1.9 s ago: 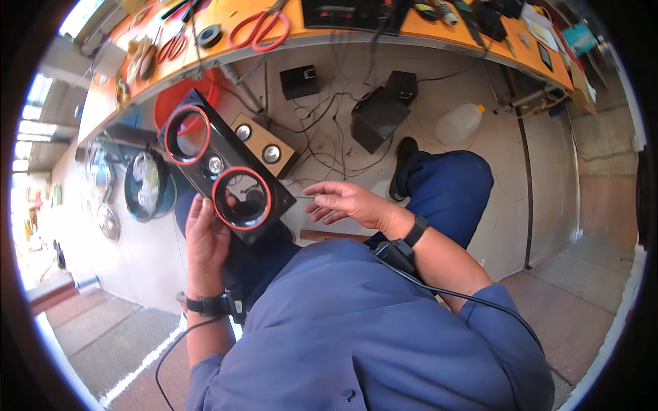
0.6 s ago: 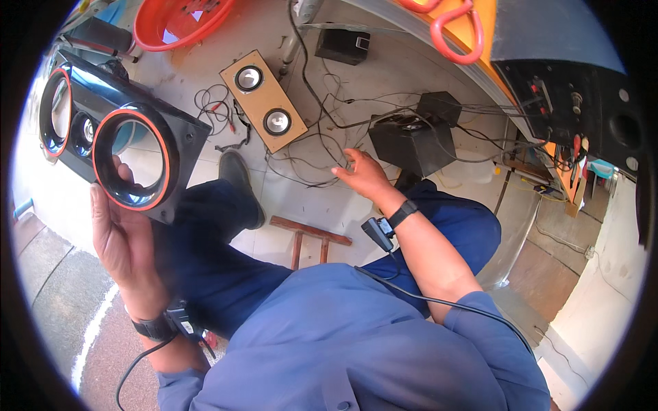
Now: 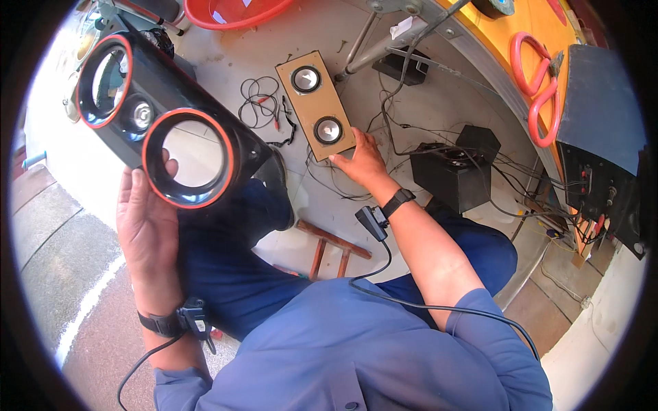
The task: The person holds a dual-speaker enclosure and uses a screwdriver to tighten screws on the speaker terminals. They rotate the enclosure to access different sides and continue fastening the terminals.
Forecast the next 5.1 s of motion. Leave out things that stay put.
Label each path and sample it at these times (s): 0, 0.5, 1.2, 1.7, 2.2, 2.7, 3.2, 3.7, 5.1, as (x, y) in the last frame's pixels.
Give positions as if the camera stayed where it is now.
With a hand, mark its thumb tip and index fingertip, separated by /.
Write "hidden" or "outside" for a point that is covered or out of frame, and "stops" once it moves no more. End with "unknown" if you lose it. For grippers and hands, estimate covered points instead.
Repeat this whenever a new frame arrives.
black speaker front panel with red rings: (142, 116) (301, 109) (318, 106) stops
left hand: (136, 172)/(147, 146) (290, 132)/(285, 125) (308, 122)/(297, 116) (307, 123)/(295, 117) (306, 122)/(294, 116) (306, 123)/(296, 118) (304, 122)/(292, 115) (299, 115)/(292, 113) (291, 97)/(290, 112)
right hand: (333, 158)/(354, 129) (338, 116)/(333, 111) (339, 118)/(347, 105) (339, 119)/(345, 107) (337, 116)/(344, 104) (335, 115)/(343, 102) (336, 115)/(343, 103) (337, 108)/(341, 105) (340, 99)/(331, 108)

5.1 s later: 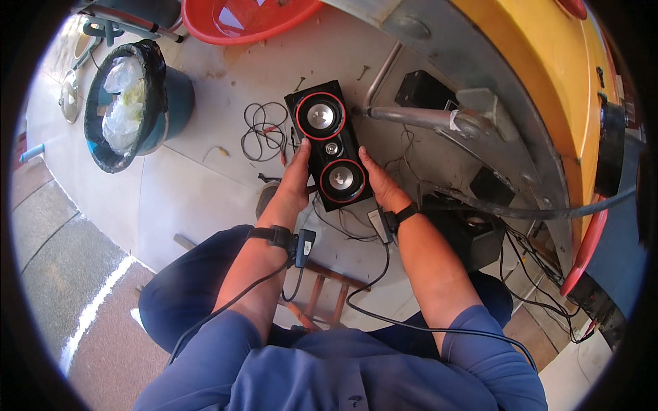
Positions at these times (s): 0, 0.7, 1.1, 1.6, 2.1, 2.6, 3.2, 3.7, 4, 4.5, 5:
black speaker front panel with red rings: (331, 148) (332, 154) (331, 163) (331, 218) (359, 309) (361, 398) (316, 389) (324, 386) (311, 405) (310, 406) (289, 397)
wooden dual-speaker enclosure: (331, 148) (331, 154) (330, 163) (330, 220) (355, 310) (355, 398) (310, 390) (319, 387) (307, 406) (307, 408) (288, 399)
left hand: (306, 138)/(303, 148) (306, 144)/(311, 152) (303, 154)/(306, 160) (294, 234)/(296, 210) (310, 351)/(293, 294) outside/(272, 354) (279, 409)/(273, 358) (195, 387)/(190, 324) (188, 408)/(177, 339) (189, 395)/(182, 339) (172, 382)/(179, 349)
right hand: (362, 146)/(349, 148) (356, 155)/(344, 154) (356, 170)/(349, 155) (370, 236)/(364, 192) (406, 331)/(387, 255) outside/(386, 370) outside/(330, 358) (357, 395)/(334, 337) (345, 407)/(321, 344) outside/(324, 348) outside/(402, 334)

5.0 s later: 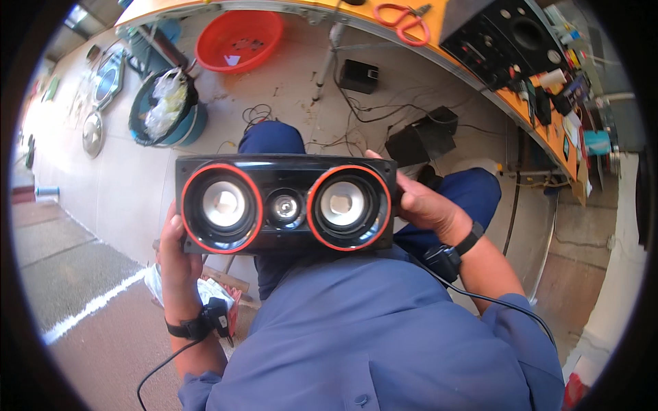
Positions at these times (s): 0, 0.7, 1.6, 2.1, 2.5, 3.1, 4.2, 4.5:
black speaker front panel with red rings: (285, 207) (294, 208) (319, 198) (322, 196) (332, 193) (291, 204) (282, 202) (282, 201)
wooden dual-speaker enclosure: (285, 216) (295, 219) (318, 209) (318, 208) (328, 204) (293, 217) (285, 215) (285, 215)
left hand: (176, 218)/(196, 191) (203, 249)/(200, 206) (236, 284)/(186, 166) (237, 280)/(187, 170) (236, 273)/(189, 171) (222, 282)/(173, 172) stops
right hand: (410, 193)/(368, 155) (399, 165)/(367, 145) (415, 158)/(381, 139) (424, 152)/(387, 153) (430, 152)/(393, 150) (406, 168)/(363, 144) (401, 172)/(359, 140) (398, 173)/(360, 141)

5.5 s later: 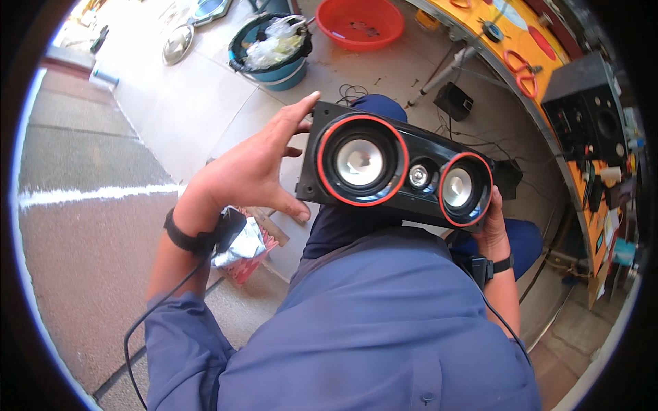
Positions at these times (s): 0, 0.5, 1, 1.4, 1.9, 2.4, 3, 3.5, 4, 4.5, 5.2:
black speaker front panel with red rings: (417, 176) (432, 176) (428, 176) (422, 175) (432, 161) (431, 161) (428, 141) (414, 144) (413, 141) (412, 144) (420, 147)
wooden dual-speaker enclosure: (414, 187) (423, 187) (420, 187) (418, 184) (428, 170) (428, 167) (427, 146) (412, 152) (412, 149) (410, 150) (417, 154)
small black screw: hidden hidden hidden hidden hidden hidden (481, 21) (481, 21) (469, 24) (462, 9) (366, 48)
left hand: (308, 220)/(314, 94) (308, 206)/(322, 92) (310, 205)/(321, 96) (310, 214)/(313, 96) (305, 210)/(310, 83) (313, 203)/(321, 87) (326, 161)/(333, 75) (462, 3)/(458, 1) (466, 22)/(460, 20) (457, 9)/(451, 4) (354, 48)/(359, 43)
right hand: (494, 185)/(465, 175) (506, 187)/(477, 174) (504, 188)/(478, 175) (501, 185)/(471, 174) (514, 174)/(490, 162) (509, 172)/(488, 173) (503, 163)/(475, 145) (501, 164)/(471, 147) (499, 165)/(467, 149) (496, 167)/(469, 148) (500, 166)/(472, 152)

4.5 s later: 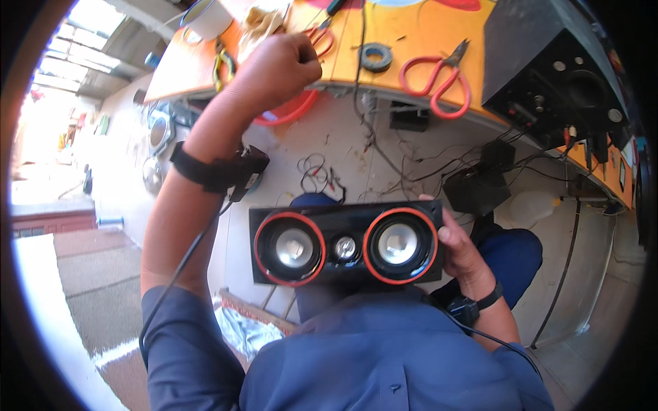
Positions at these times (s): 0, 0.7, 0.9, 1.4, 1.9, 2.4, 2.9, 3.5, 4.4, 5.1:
black speaker front panel with red rings: (345, 248) (361, 236) (361, 236) (359, 237) (360, 239) (361, 238) (360, 238) (360, 239) (352, 242) (347, 243)
wooden dual-speaker enclosure: (345, 255) (361, 244) (361, 244) (359, 246) (359, 247) (360, 247) (360, 246) (359, 247) (351, 250) (347, 251)
small black screw: (320, 62) (245, 212) (253, 215) (257, 215) stops
left hand: (315, 65)/(309, 61) (239, 214)/(240, 205) (250, 217)/(248, 211) (251, 217)/(253, 210) (255, 218)/(256, 211) stops

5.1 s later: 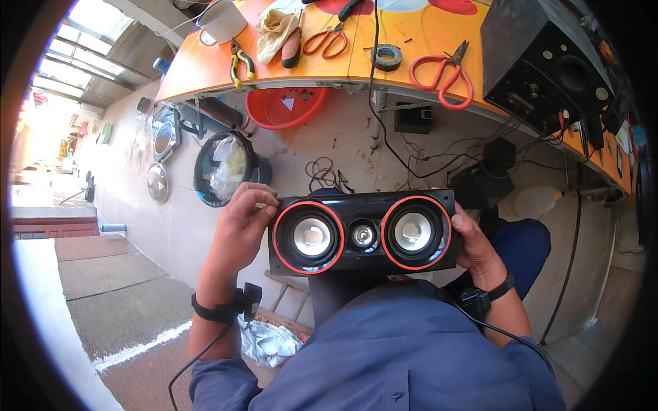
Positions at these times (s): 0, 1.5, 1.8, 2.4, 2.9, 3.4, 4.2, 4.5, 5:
black speaker front panel with red rings: (363, 235) (359, 239) (354, 232) (367, 216) stops
small black screw: (367, 48) (361, 41) (297, 80) (271, 268) (278, 266) stops
left hand: (270, 209)/(272, 207) (351, 41)/(343, 41) (285, 86)/(283, 84) (265, 260)/(266, 257) (274, 258)/(271, 255) stops

